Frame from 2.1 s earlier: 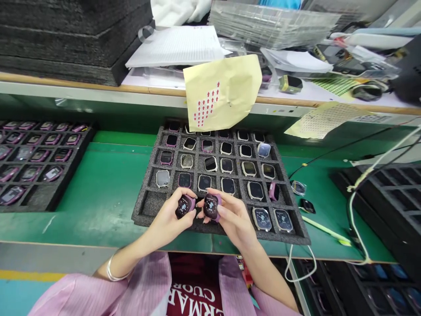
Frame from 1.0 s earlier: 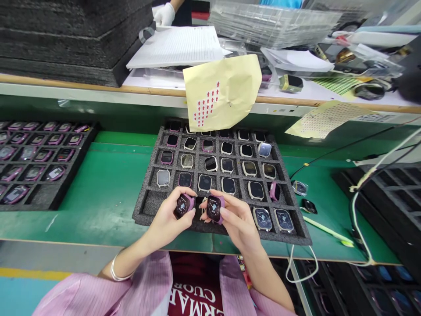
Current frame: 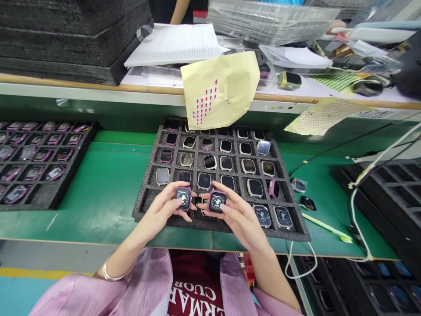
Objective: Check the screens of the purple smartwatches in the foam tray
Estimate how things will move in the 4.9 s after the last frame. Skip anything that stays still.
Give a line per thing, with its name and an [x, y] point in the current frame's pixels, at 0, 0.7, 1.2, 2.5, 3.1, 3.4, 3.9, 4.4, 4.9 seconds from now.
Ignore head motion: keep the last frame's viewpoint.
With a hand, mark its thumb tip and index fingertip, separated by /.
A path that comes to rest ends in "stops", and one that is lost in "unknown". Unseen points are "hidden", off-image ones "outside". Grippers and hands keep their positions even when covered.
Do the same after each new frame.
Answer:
purple smartwatch: [183, 198] [187, 203] [179, 203] [178, 203] [182, 207] [182, 211] [181, 211] [181, 213] [182, 208]
silver smartwatch: [205, 205] [205, 205] hidden [222, 199] [216, 212] [216, 212] stops
left hand: [183, 197]/[190, 184] [187, 204]/[194, 187] [184, 201]/[186, 187] [189, 209]/[187, 188] [193, 211]/[191, 196] [193, 213]/[193, 202] [190, 214]/[188, 207] [192, 217]/[190, 208] [192, 212]/[189, 204]
right hand: [221, 204]/[214, 181] [221, 201]/[215, 181] [206, 215]/[211, 180] [219, 201]/[216, 188] [223, 219]/[216, 198] [223, 217]/[214, 198] [221, 218]/[213, 199] [220, 223]/[214, 203] [220, 221]/[213, 201]

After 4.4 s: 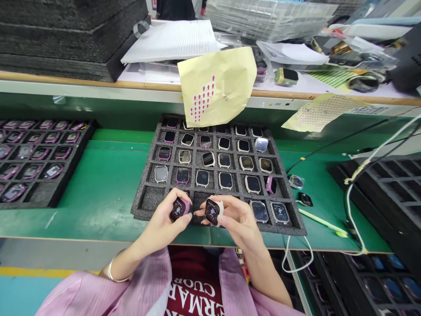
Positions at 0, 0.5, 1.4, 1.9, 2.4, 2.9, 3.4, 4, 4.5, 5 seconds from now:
silver smartwatch: [214, 211] [214, 210] [216, 205] [216, 207] [215, 208] [203, 205] stops
left hand: [190, 213]/[188, 204] [190, 207]/[187, 200] [183, 202]/[190, 188] [183, 203]/[191, 190] [186, 206]/[191, 194] [181, 203]/[183, 194] [179, 202]/[183, 194] [195, 208]/[192, 198] [200, 213]/[195, 202] [195, 211]/[192, 203]
right hand: [218, 217]/[212, 198] [218, 216]/[211, 197] [221, 209]/[214, 188] [219, 208]/[213, 181] [215, 210]/[211, 183] [201, 212]/[195, 192] [225, 205]/[226, 196] [234, 202]/[220, 186] [235, 215]/[225, 197] [230, 216]/[224, 200]

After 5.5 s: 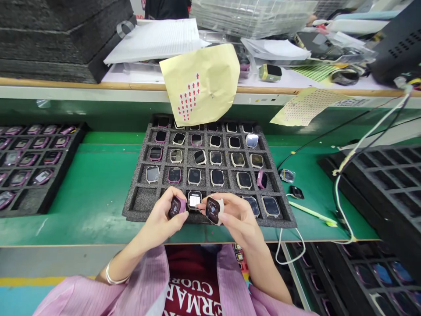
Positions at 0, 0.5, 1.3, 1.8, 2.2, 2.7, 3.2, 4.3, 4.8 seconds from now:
purple smartwatch: [176, 207] [178, 202] [182, 203] [186, 206] [187, 207] [183, 208] [182, 208] [139, 202] [139, 202]
silver smartwatch: [251, 205] [251, 205] [251, 205] [251, 205] [251, 205] [251, 205] [248, 206] [242, 195] [240, 201]
silver smartwatch: [153, 174] [153, 174] [153, 174] [153, 174] [153, 174] [153, 174] [153, 174] [154, 174] [165, 182]
left hand: [188, 208]/[183, 201] [187, 205]/[183, 197] [188, 204]/[188, 192] [185, 206]/[194, 192] [186, 207]/[194, 193] [191, 206]/[195, 194] [186, 203]/[193, 195] [159, 174]/[156, 171] [171, 182]/[172, 182]
right hand: [218, 214]/[213, 196] [215, 214]/[212, 197] [220, 205]/[212, 187] [218, 208]/[213, 187] [217, 207]/[212, 186] [217, 216]/[217, 187] [241, 203]/[238, 195] [249, 197]/[243, 178] [248, 204]/[242, 185]

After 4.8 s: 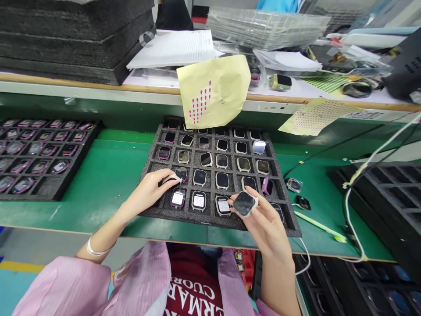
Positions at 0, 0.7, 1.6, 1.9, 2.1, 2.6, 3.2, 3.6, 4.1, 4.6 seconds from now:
silver smartwatch: [244, 204] [228, 206] [229, 209] [230, 211] [230, 210] [230, 207] [226, 202] [227, 204] [227, 208] [230, 212]
silver smartwatch: [172, 180] [181, 194] [185, 200] [184, 200] [185, 201] [185, 200] [181, 195] [185, 200] stops
left hand: [178, 180]/[179, 181] [191, 198]/[192, 183] [194, 205]/[196, 189] [193, 206]/[197, 190] [195, 207]/[198, 190] [194, 205]/[196, 191] [196, 200]/[189, 193] [189, 192]/[197, 185] [189, 206]/[197, 183] [195, 199]/[199, 184]
right hand: [252, 206]/[247, 188] [234, 208]/[224, 188] [235, 213]/[227, 193] [235, 216]/[227, 195] [235, 214]/[226, 193] [236, 211]/[229, 191] [235, 204]/[226, 183] [234, 203]/[225, 188] [229, 205]/[224, 186] [235, 208]/[227, 189]

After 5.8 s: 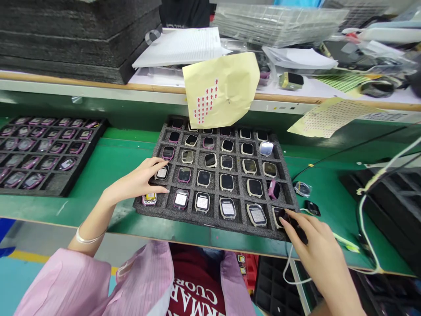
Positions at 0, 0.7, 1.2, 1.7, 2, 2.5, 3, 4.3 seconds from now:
purple smartwatch: [149, 198] [154, 197] [155, 194] [164, 191] [171, 188] stops
silver smartwatch: [281, 218] [281, 216] [302, 218] [281, 194] [279, 186] [258, 187] [258, 188] [261, 188]
purple smartwatch: [184, 175] [184, 175] [184, 175] [187, 178] [191, 175] [197, 170] [197, 176] [193, 168]
left hand: [166, 185]/[171, 162] [163, 203]/[164, 188] [163, 201]/[162, 189] [188, 171]/[185, 171] [197, 171]/[191, 172] [206, 175]/[207, 168] [203, 180]/[208, 166] [200, 174]/[203, 158]
right hand: [285, 223]/[283, 211] [276, 215]/[283, 214] [297, 215]/[301, 208] [291, 193]/[279, 180] [289, 185]/[280, 171] [266, 185]/[254, 170] [262, 191]/[255, 175] [265, 190]/[259, 175]

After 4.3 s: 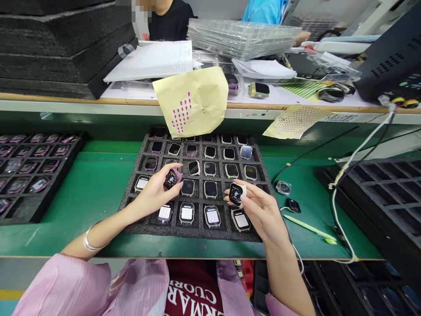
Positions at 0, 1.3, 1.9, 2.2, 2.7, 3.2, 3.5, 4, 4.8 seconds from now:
silver smartwatch: [237, 194] [217, 199] [217, 205] [252, 217] [266, 223] stops
purple smartwatch: [173, 178] [188, 192] [188, 195] [186, 195] [176, 192] [181, 186] [182, 186] [183, 183] [180, 185]
purple smartwatch: [255, 191] [255, 191] [255, 191] [255, 191] [255, 192] [260, 192] [260, 185] [223, 180] [226, 189]
left hand: [179, 183]/[183, 166] [187, 199]/[198, 178] [192, 199]/[198, 186] [192, 195]/[196, 187] [183, 207]/[187, 180] [190, 194]/[191, 175] [192, 193]/[193, 176] [193, 190]/[193, 176] [188, 192]/[190, 180]
right hand: [241, 195]/[236, 180] [220, 197]/[215, 179] [218, 210]/[215, 184] [247, 225]/[244, 198] [261, 195]/[257, 192] [250, 192]/[254, 189] [254, 172]/[255, 174] [227, 181]/[217, 167] [232, 191]/[219, 176]

